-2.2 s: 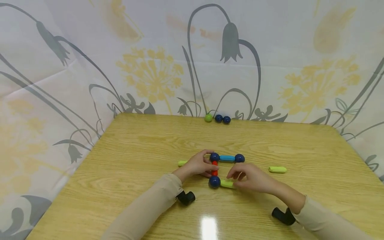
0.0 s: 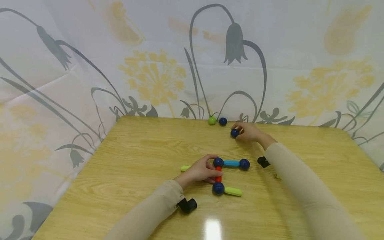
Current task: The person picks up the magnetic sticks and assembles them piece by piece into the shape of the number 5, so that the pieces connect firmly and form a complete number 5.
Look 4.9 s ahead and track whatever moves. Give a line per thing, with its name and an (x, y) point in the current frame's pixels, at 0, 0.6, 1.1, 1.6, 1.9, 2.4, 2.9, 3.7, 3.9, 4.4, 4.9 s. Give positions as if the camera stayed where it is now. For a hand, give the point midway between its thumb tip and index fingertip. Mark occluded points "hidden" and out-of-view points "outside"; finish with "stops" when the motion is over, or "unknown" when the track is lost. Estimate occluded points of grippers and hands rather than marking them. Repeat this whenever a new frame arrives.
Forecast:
magnetic stick and ball assembly: (218, 177) (219, 177) (219, 174) (219, 173) (218, 173) (219, 172) (218, 170) stops
lime green magnetic stick: (233, 191) (233, 191) (233, 191) (233, 191) (233, 191) (234, 186) (233, 184) stops
dark blue magnetic ball: (235, 133) (240, 147) (244, 159) (247, 169) (247, 178) (249, 187) (248, 183) stops
lime green magnetic stick: (285, 177) (285, 177) (285, 177) (285, 177) (285, 177) (285, 177) (286, 179) (286, 181) (283, 182) (269, 193) (252, 199)
left hand: (222, 164) (221, 163) (219, 166) (223, 183) (223, 185) (223, 182) (223, 179) (223, 176) stops
right hand: (235, 133) (240, 147) (243, 159) (246, 170) (247, 178) (249, 188) (259, 179) (282, 179) (280, 181) (266, 189) (249, 186)

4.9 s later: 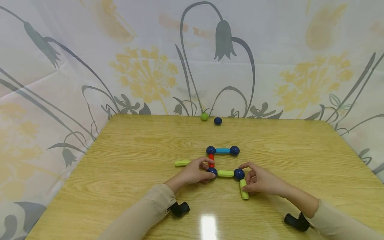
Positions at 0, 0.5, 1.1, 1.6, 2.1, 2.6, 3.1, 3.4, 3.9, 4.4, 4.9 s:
dark blue magnetic ball: (218, 121) (218, 121) (218, 121) (218, 121) (218, 121) (218, 121) (218, 121) (219, 128) (224, 133) (228, 140) (233, 151)
right hand: (241, 177) (239, 177) (244, 173) (244, 154) (239, 143) (229, 132) (226, 127) (224, 129) (224, 136) (228, 142) (232, 152)

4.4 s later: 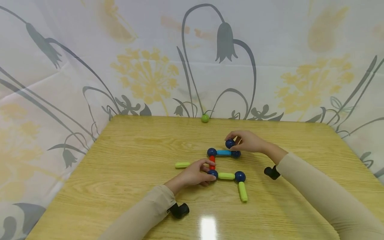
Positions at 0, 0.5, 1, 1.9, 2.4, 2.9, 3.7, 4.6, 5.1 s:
magnetic stick and ball assembly: (212, 163) (212, 161) (212, 156) stops
lime green magnetic stick: (226, 176) (226, 173) (225, 168) stops
dark blue magnetic ball: (240, 177) (239, 174) (239, 172) (238, 168) stops
lime green magnetic stick: (242, 191) (242, 188) (241, 182) stops
dark blue magnetic ball: (230, 143) (234, 154) (237, 165) (245, 198) stops
lime green magnetic stick: (183, 165) (183, 165) (183, 165) (183, 165) (183, 165) (183, 164) (195, 173) (214, 186) (225, 193)
left hand: (217, 171) (217, 168) (217, 164) (217, 163) (193, 161) (187, 164) (199, 173) (217, 186) (228, 192)
right hand: (229, 144) (233, 154) (235, 165) (244, 199) (242, 197) (243, 190) stops

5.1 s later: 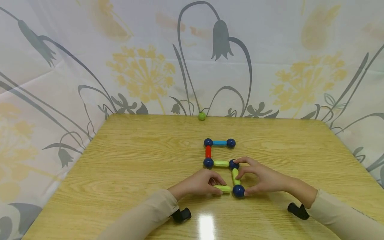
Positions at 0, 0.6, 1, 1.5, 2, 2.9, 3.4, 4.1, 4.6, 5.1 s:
green magnetic ball: (202, 116) (202, 116) (202, 116) (202, 116) (202, 116) (202, 115) (199, 123) (186, 134) (197, 158) (205, 180)
left hand: (225, 189) (224, 184) (216, 175) (206, 162) (201, 144) (206, 116) (204, 124) (193, 135) (202, 158) (209, 181)

